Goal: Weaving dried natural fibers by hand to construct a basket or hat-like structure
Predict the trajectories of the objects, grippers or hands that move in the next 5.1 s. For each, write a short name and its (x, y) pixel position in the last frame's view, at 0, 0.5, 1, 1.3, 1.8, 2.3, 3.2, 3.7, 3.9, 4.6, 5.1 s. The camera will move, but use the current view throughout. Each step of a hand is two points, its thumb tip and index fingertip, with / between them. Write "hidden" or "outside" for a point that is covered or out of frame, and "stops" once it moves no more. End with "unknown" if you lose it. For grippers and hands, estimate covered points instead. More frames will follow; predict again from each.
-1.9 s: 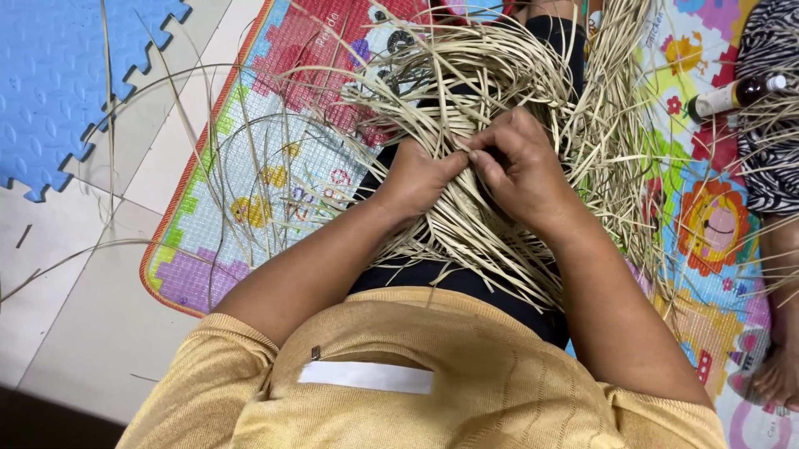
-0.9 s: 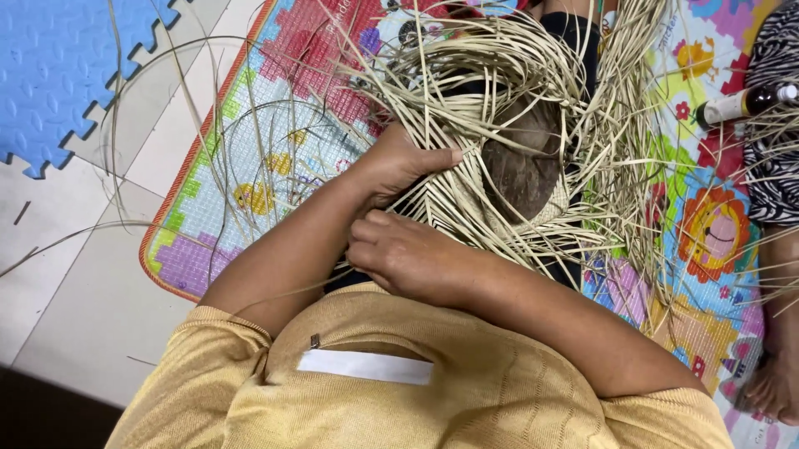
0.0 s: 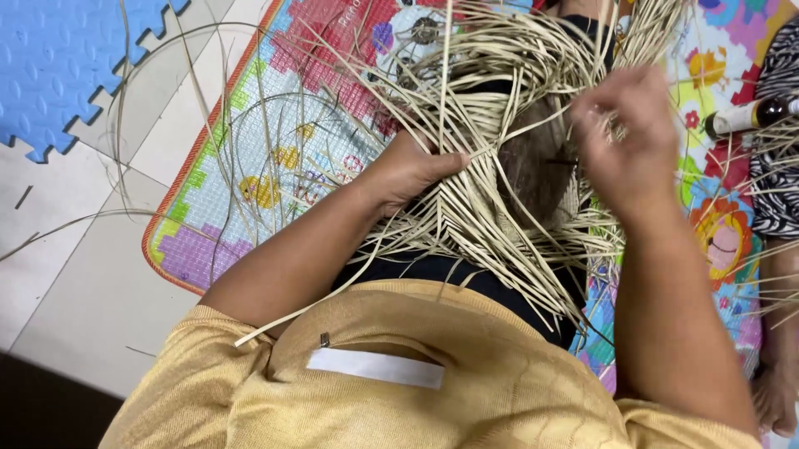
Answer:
right hand: (590, 103)/(589, 105) (501, 195)/(511, 157) (508, 176)/(513, 159) (509, 206)/(521, 171) (485, 184)/(510, 149) (485, 161)/(481, 152) (483, 185)/(479, 178) (455, 127)/(451, 125) (502, 137)/(511, 105) (474, 177)/(514, 130) (477, 159)/(472, 145)

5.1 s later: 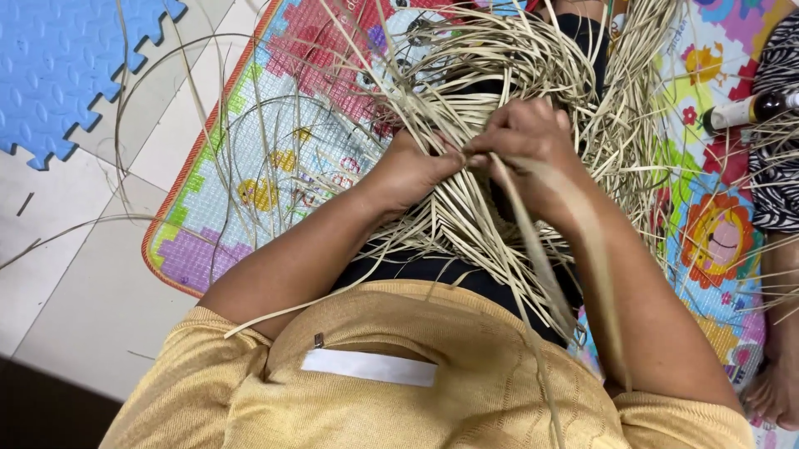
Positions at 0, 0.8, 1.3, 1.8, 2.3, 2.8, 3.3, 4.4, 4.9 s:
left hand: (465, 162)/(457, 156) (465, 153)/(466, 157) (473, 153)/(468, 157) (469, 150)/(463, 157) (463, 164)/(463, 177) (476, 154)/(465, 168) (480, 140)/(473, 146) (485, 148)/(463, 168) (469, 149)/(473, 145)
right hand: (477, 158)/(472, 145) (493, 172)/(485, 168) (483, 142)/(479, 141) (485, 146)/(481, 148) (476, 122)/(472, 133) (486, 129)/(484, 136) (492, 158)/(495, 158) (497, 133)/(494, 130) (490, 113)/(494, 122)

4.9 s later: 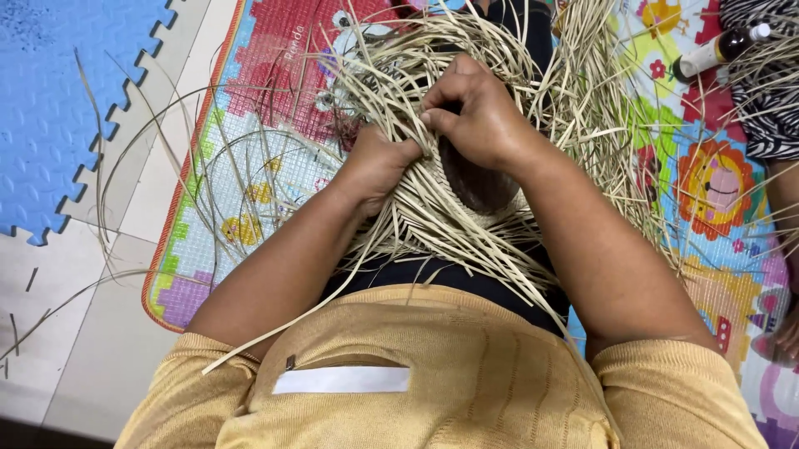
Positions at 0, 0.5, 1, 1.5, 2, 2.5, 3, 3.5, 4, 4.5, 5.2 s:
left hand: (419, 154)/(423, 149) (432, 137)/(415, 170) (423, 156)/(417, 173) (424, 133)/(421, 153) (430, 142)/(420, 143) (305, 75)/(317, 87) (405, 179)/(397, 181) (397, 180)/(398, 184) (393, 189)/(397, 186) stops
right hand: (429, 116)/(434, 124) (440, 178)/(444, 137) (427, 159)/(433, 155) (567, 208)/(572, 198) (559, 189)/(563, 164) (444, 189)/(434, 165) (449, 192)/(436, 166) (441, 201)/(435, 187) (448, 188)/(443, 173) (452, 193)/(441, 170) (455, 195)/(425, 149)

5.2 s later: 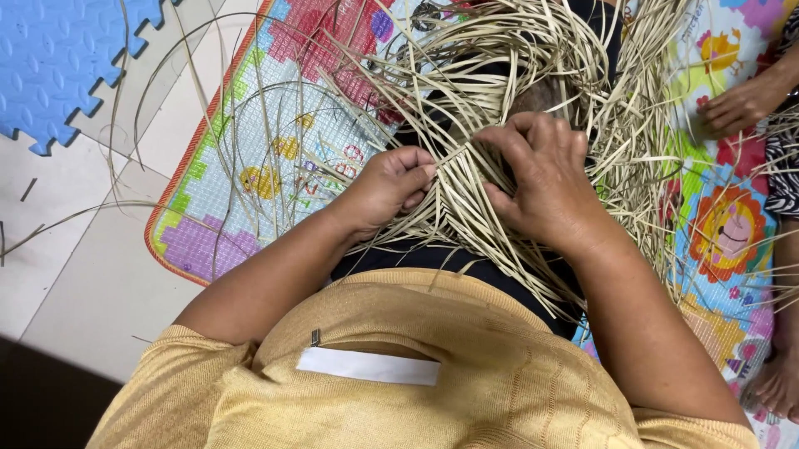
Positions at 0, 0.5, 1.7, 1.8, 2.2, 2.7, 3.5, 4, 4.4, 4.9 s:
left hand: (429, 172)/(435, 170) (434, 175)/(441, 172) (436, 173)/(442, 172) (433, 176)/(441, 177) (440, 169)/(443, 171) (440, 162)/(442, 170) (441, 165)/(444, 162) (445, 160)/(439, 170) (445, 174)/(442, 163) (449, 159)/(447, 158)
right hand: (495, 190)/(479, 136) (443, 178)/(442, 171) (450, 183)/(448, 174) (434, 170)/(435, 159) (466, 166)/(453, 158) (451, 184)/(450, 179) (456, 158)/(452, 151) (463, 176)/(459, 175) (443, 146)/(450, 144) (455, 148)/(454, 142)

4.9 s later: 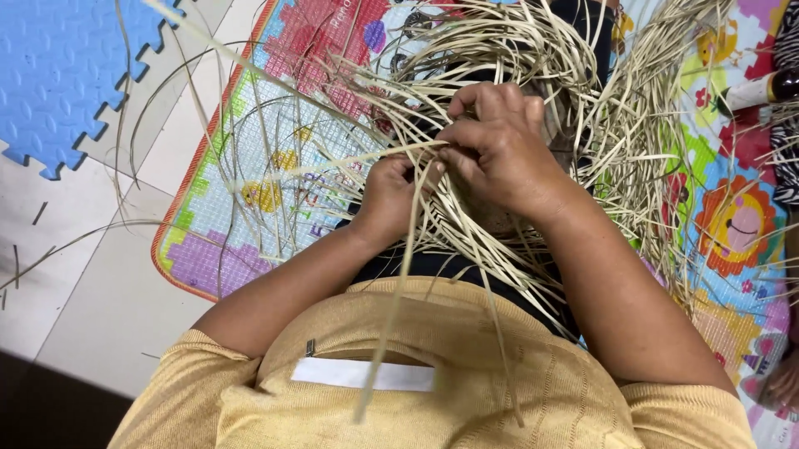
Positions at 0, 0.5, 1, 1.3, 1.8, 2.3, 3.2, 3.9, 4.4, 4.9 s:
partly woven straw basket on a wooden form: (519, 150) (513, 148) (518, 150) (509, 156) (509, 154) (506, 159) (498, 159) (495, 159) (500, 153) (494, 143)
left hand: (442, 166)/(441, 165) (445, 165)/(445, 166) (440, 170)/(438, 170) (442, 167)/(443, 166) (439, 163)/(444, 167) (439, 187)/(441, 181) (341, 54)/(366, 82) (218, 107)/(212, 96) (383, 153)/(385, 162) (435, 142)/(417, 180)
right hand: (448, 156)/(446, 150) (454, 173)/(455, 166) (442, 162)/(441, 150) (457, 163)/(458, 154) (461, 176)/(463, 169) (446, 123)/(436, 134) (517, 254)/(496, 261) (593, 273)/(602, 271) (475, 214)/(479, 205) (452, 198)/(460, 183)

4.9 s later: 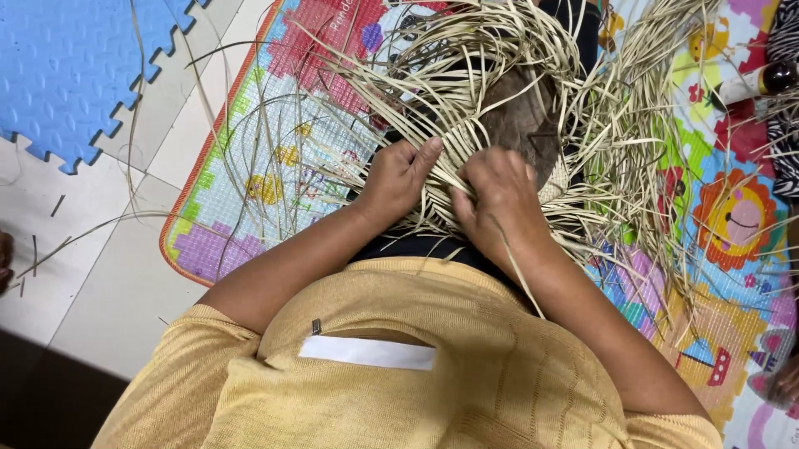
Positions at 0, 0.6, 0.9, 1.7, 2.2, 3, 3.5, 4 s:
partly woven straw basket on a wooden form: (497, 140) (504, 148) (508, 148) (511, 149) (505, 150) stops
left hand: (437, 139)/(420, 178) (440, 146)/(414, 185) (427, 171)/(410, 159) (565, 253)/(555, 254) (560, 243)/(548, 247) (609, 285)/(603, 279) (500, 219)/(493, 226) (337, 198)/(335, 213)
right hand: (455, 194)/(462, 180) (610, 260)/(600, 269) (613, 262)/(605, 262) (593, 269)/(579, 260) (598, 267)/(588, 258) (680, 222)/(684, 212) (520, 220)/(518, 205) (711, 193)/(708, 189)

